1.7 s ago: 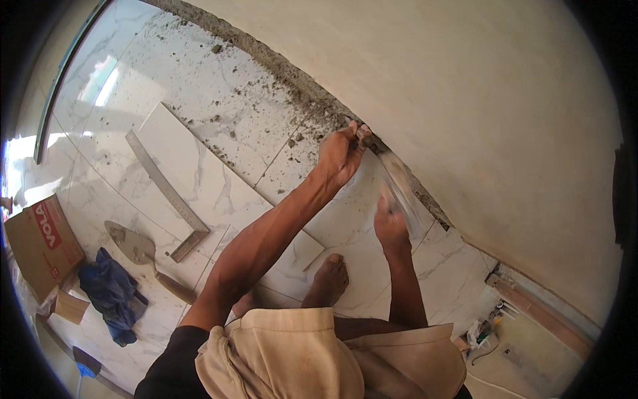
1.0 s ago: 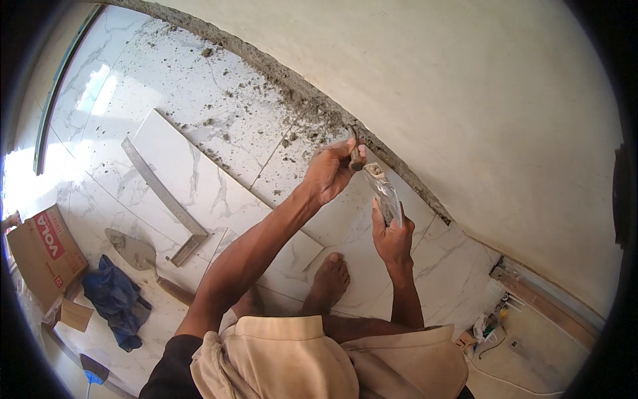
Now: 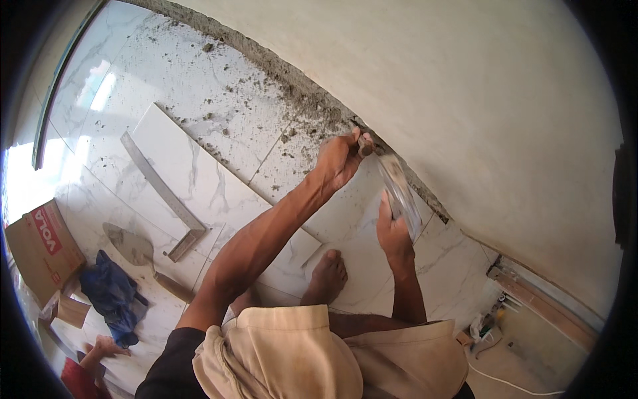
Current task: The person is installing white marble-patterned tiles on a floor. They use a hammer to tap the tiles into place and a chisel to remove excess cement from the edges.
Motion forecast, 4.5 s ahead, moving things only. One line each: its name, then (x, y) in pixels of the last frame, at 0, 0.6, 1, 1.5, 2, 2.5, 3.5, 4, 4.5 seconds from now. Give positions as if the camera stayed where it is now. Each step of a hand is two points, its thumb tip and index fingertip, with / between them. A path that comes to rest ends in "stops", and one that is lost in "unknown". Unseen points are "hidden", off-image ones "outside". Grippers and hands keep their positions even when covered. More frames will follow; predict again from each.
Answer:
metal hammer: (398, 190) (392, 199) (377, 181) (386, 198) (375, 178) (369, 210) (376, 197) (341, 202) (307, 184)
steel chisel: (362, 143) (362, 144) (353, 143) (362, 148) (357, 143) (349, 144) (281, 108) (308, 117) (310, 113)
left hand: (355, 130)/(363, 131) (353, 131)/(360, 132) (349, 135)/(357, 136) (356, 138)/(364, 140) (353, 133)/(360, 133) (344, 141)/(354, 143) (277, 98)/(287, 101) (303, 124)/(316, 108) (281, 122)/(294, 105)
right hand: (380, 197)/(390, 200) (374, 194)/(384, 197) (374, 198)/(383, 200) (374, 207)/(381, 211) (369, 197)/(382, 195) (358, 220)/(365, 222) (358, 219)/(363, 222) (337, 227)/(347, 212) (320, 226)/(328, 207)

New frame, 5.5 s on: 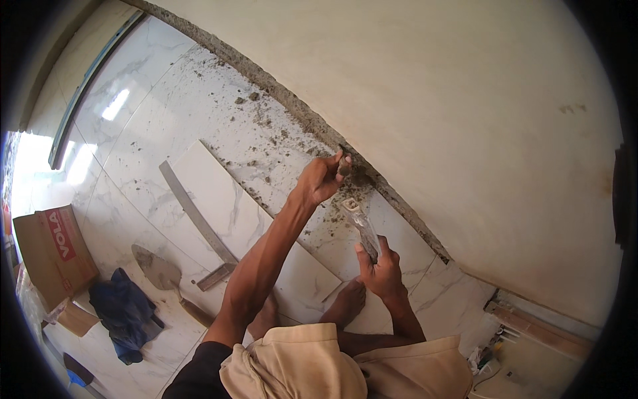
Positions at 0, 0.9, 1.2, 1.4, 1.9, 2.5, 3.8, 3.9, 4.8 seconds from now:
metal hammer: (363, 228) (411, 276) (384, 217) (365, 191) (371, 190) (371, 199) (357, 252) (351, 233) (352, 236)
steel chisel: (344, 161) (353, 160) (350, 164) (350, 159) (348, 160) (351, 160) (345, 174) stops
right hand: (357, 248)/(367, 241) (374, 237)/(380, 231) (365, 219)/(376, 217) (369, 211)/(375, 212) (365, 212)/(376, 210) (367, 213)/(377, 210) (357, 241)/(372, 233) (356, 235)/(371, 227) (355, 232)/(372, 228)

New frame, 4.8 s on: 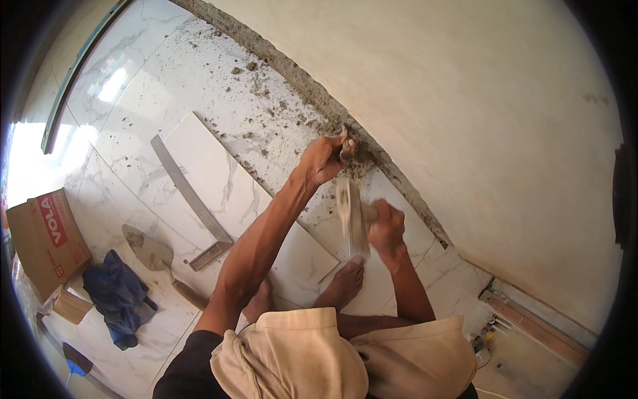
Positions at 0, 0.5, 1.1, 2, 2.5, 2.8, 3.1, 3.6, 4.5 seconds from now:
metal hammer: (351, 214) (353, 199) (373, 195) (387, 183) (395, 198) (372, 164) (380, 185) (377, 195) (365, 189)
steel chisel: (346, 146) (345, 144) (339, 147) (348, 134) (354, 134) (351, 131) (321, 138) (349, 146) (351, 142)
left hand: (341, 133)/(346, 136) (341, 130)/(347, 136) (338, 134)/(342, 141) (346, 128)/(349, 129) (348, 129)/(352, 128) (348, 129)/(352, 128) (319, 129)/(325, 132) (345, 140)/(350, 143) (347, 139)/(353, 142)
right hand: (354, 210)/(372, 206) (355, 206)/(372, 203) (367, 212)/(377, 217) (370, 194)/(381, 192) (377, 192)/(384, 191) (372, 182)/(381, 182) (376, 202)/(386, 206) (371, 211)/(382, 219) (367, 205)/(382, 201)

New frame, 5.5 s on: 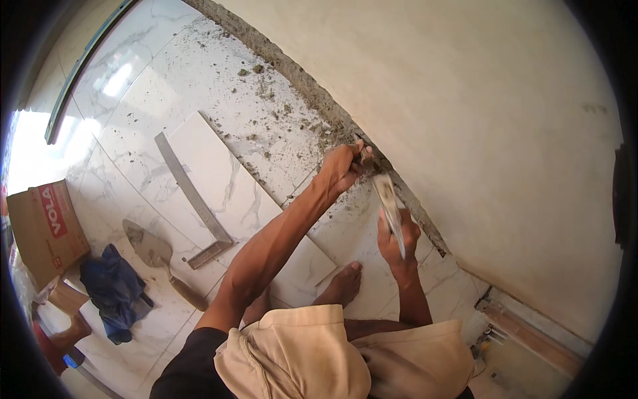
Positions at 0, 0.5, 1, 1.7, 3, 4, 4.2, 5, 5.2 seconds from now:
metal hammer: (390, 209) (387, 202) (383, 203) (368, 197) (362, 156) (371, 151) (393, 183) (365, 153) (375, 164)
steel chisel: (363, 154) (356, 159) (333, 138) (351, 161) (342, 125) (348, 124) (352, 124) (344, 122) (344, 124)
left hand: (360, 145)/(363, 143) (350, 153)/(355, 156) (332, 125)/(336, 133) (353, 159)/(355, 164) (343, 119)/(347, 121) (344, 115)/(348, 117) (344, 117)/(348, 119) (339, 112)/(344, 116) (337, 114)/(341, 118)
right hand: (380, 207)/(388, 210) (377, 217)/(386, 221) (375, 217)/(385, 223) (362, 215)/(373, 219) (366, 181)/(375, 181) (366, 170)/(378, 174) (368, 182)/(380, 178) (364, 172)/(378, 174) (362, 181)/(375, 181)

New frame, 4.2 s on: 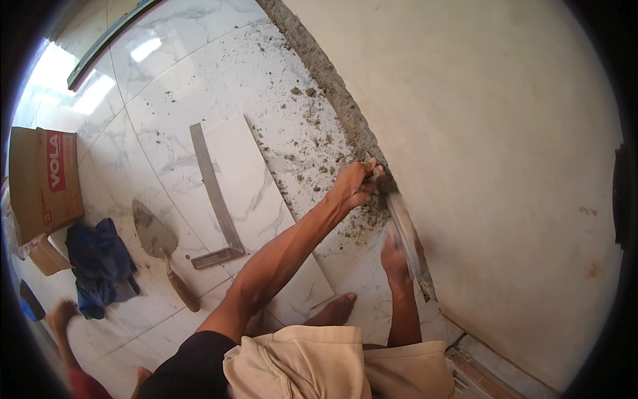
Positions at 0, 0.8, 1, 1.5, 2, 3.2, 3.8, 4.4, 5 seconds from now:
metal hammer: (406, 231) (384, 199) (395, 212) (390, 229) (388, 187) (416, 238) (388, 206) (383, 212) (376, 195)
steel chisel: (377, 170) (371, 167) (371, 169) (373, 166) (370, 158) (373, 157) (359, 165) (358, 152) (362, 150)
left hand: (372, 162)/(375, 165) (368, 156)/(372, 161) (367, 158)/(370, 163) (368, 154)/(369, 159) (368, 153)/(372, 156) (367, 151)/(369, 154) (355, 153)/(360, 155) (352, 145)/(359, 148) (359, 137)/(363, 141)
right hand: (385, 226)/(394, 225) (381, 217)/(391, 220) (381, 225)/(391, 227) (378, 223)/(388, 221) (382, 207)/(390, 210) (390, 222)/(397, 219) (384, 222)/(390, 225) (376, 232)/(383, 239) (373, 213)/(381, 214)

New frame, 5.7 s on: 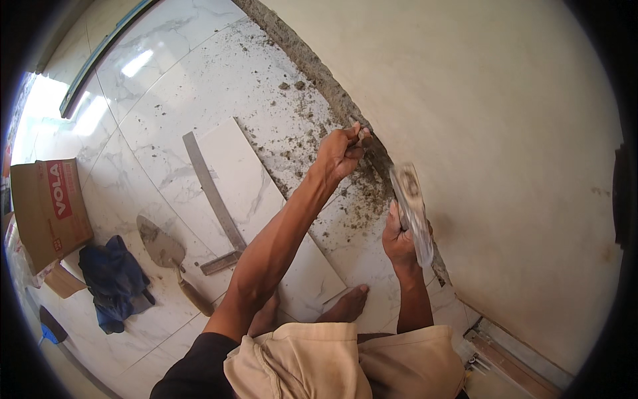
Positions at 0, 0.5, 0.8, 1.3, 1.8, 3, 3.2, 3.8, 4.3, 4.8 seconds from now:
metal hammer: (412, 209) (383, 164) (394, 180) (383, 171) (415, 199) (378, 150) (409, 185) (383, 153) (391, 165) (381, 154)
steel chisel: (362, 133) (362, 132) (364, 132) (354, 129) (360, 126) (356, 123) (358, 124) (355, 120) stops
left hand: (355, 126)/(360, 127) (359, 124)/(363, 127) (355, 124)/(360, 125) (351, 120)/(353, 123) (351, 116)/(356, 119) (355, 116)/(358, 119) (350, 115)/(353, 117) stops
right hand: (383, 202)/(392, 201) (380, 179)/(390, 181) (383, 187)/(392, 185) (376, 190)/(386, 191) (381, 187)/(392, 182) (378, 173)/(388, 175) (381, 181)/(388, 182) (375, 172)/(382, 178) (374, 169)/(386, 172) (373, 175)/(380, 177)

